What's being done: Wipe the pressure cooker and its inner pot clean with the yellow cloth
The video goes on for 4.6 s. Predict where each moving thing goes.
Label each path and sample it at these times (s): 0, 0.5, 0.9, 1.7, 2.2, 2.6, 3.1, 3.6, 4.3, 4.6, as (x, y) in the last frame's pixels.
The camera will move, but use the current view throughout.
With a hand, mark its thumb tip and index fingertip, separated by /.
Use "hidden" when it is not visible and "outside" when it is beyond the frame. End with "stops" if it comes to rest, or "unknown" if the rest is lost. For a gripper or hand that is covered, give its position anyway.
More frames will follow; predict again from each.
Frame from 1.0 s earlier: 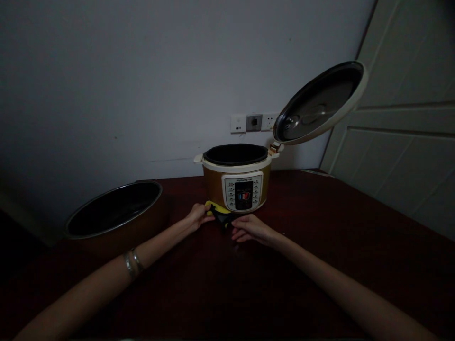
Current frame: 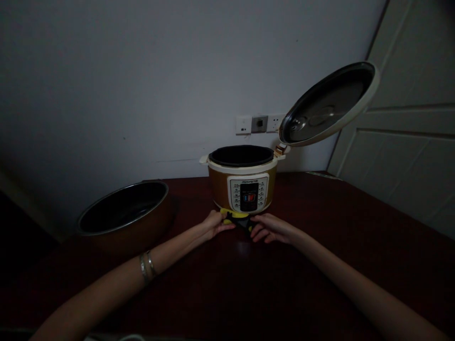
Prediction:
yellow and dark gray cloth: (239, 220) (259, 220) (280, 218) (283, 182) (279, 205) (265, 215) (246, 200) (251, 221) (261, 229) (261, 235)
left hand: (229, 215)/(230, 211) (250, 218)/(249, 216) (271, 213)/(271, 212) (281, 235)/(280, 228) (286, 241)/(289, 235) (287, 243)/(291, 243) (289, 243)/(292, 244) (294, 257)/(298, 261) (261, 211)/(277, 218) (238, 184)/(227, 196)
right hand: (249, 218)/(249, 224) (262, 215)/(267, 226) (284, 212)/(283, 223) (280, 184)/(280, 181) (275, 207)/(274, 205) (271, 221)/(262, 212) (253, 209)/(238, 201) (264, 229)/(242, 222) (271, 231)/(250, 222) (266, 237)/(258, 227)

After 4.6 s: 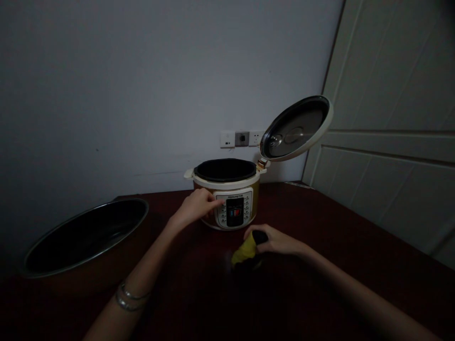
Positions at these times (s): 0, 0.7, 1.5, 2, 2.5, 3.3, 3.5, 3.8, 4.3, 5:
white and brown pressure cooker lid: (296, 128) (296, 128) hidden hidden hidden (224, 167) stops
left hand: (224, 200)/(214, 212) (226, 206)/(211, 210) (226, 207)/(212, 211) (226, 207)/(213, 210) (226, 207)/(213, 210) (226, 208)/(213, 210) (227, 207)/(213, 210) (226, 207)/(213, 209) (226, 207)/(212, 210) (204, 176)/(202, 192)
right hand: (253, 253)/(245, 243) (294, 165)/(289, 167) unknown

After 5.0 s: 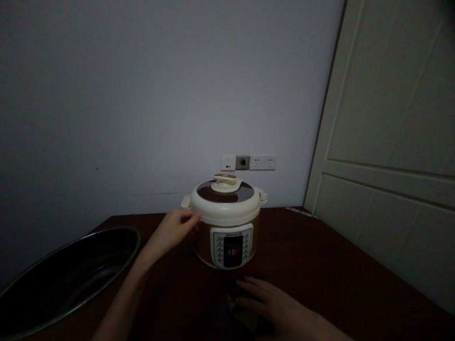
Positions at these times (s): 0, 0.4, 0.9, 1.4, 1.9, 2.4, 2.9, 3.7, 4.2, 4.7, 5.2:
yellow and dark gray cloth: (243, 305) (248, 298) (257, 174) (245, 181) (241, 177) (243, 182) (248, 185) (260, 193) (249, 196) (253, 183) (238, 200)
left hand: (202, 213)/(200, 229) (196, 192)/(194, 185) (201, 189)/(197, 184) (199, 192)/(200, 185) (199, 191)/(201, 185) (199, 192)/(202, 186) stops
right hand: outside/(234, 302) (256, 318)/(236, 283) (252, 168)/(251, 162) (231, 172)/(232, 171) (237, 177)/(236, 182) (240, 182)/(236, 187) (241, 187)/(238, 186) (246, 178)/(246, 185) (242, 196)/(246, 186) (247, 182)/(246, 189) (232, 201)/(232, 191)

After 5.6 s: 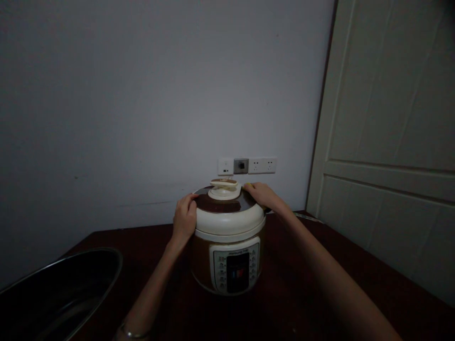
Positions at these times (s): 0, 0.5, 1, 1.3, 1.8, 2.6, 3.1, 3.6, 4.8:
yellow and dark gray cloth: (250, 187) (235, 210) (254, 188) (235, 205) (254, 202) (262, 199) (262, 194) (266, 199) (268, 196)
right hand: (245, 186)/(246, 195) (228, 214)/(227, 203) (248, 188)/(249, 198) (230, 207)/(227, 205) (247, 191)/(246, 201) (260, 185)/(258, 197) (256, 181)/(256, 191) (260, 189)/(260, 198) (257, 187)/(256, 193)

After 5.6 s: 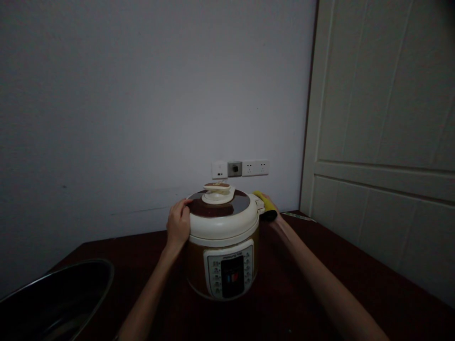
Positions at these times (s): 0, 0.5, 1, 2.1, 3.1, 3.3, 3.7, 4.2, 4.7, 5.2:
yellow and dark gray cloth: (265, 206) (267, 211) (263, 200) (240, 183) (247, 191) (243, 195) (232, 207) (222, 208) (246, 191) (226, 203)

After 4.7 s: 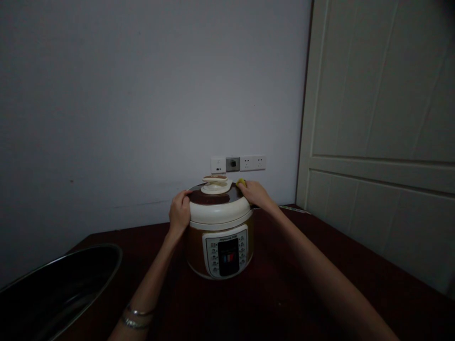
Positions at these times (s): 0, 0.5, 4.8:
yellow and dark gray cloth: (242, 183) (222, 193) hidden
right hand: (239, 184)/(240, 192) (223, 193)/(220, 191) (251, 191)/(246, 190)

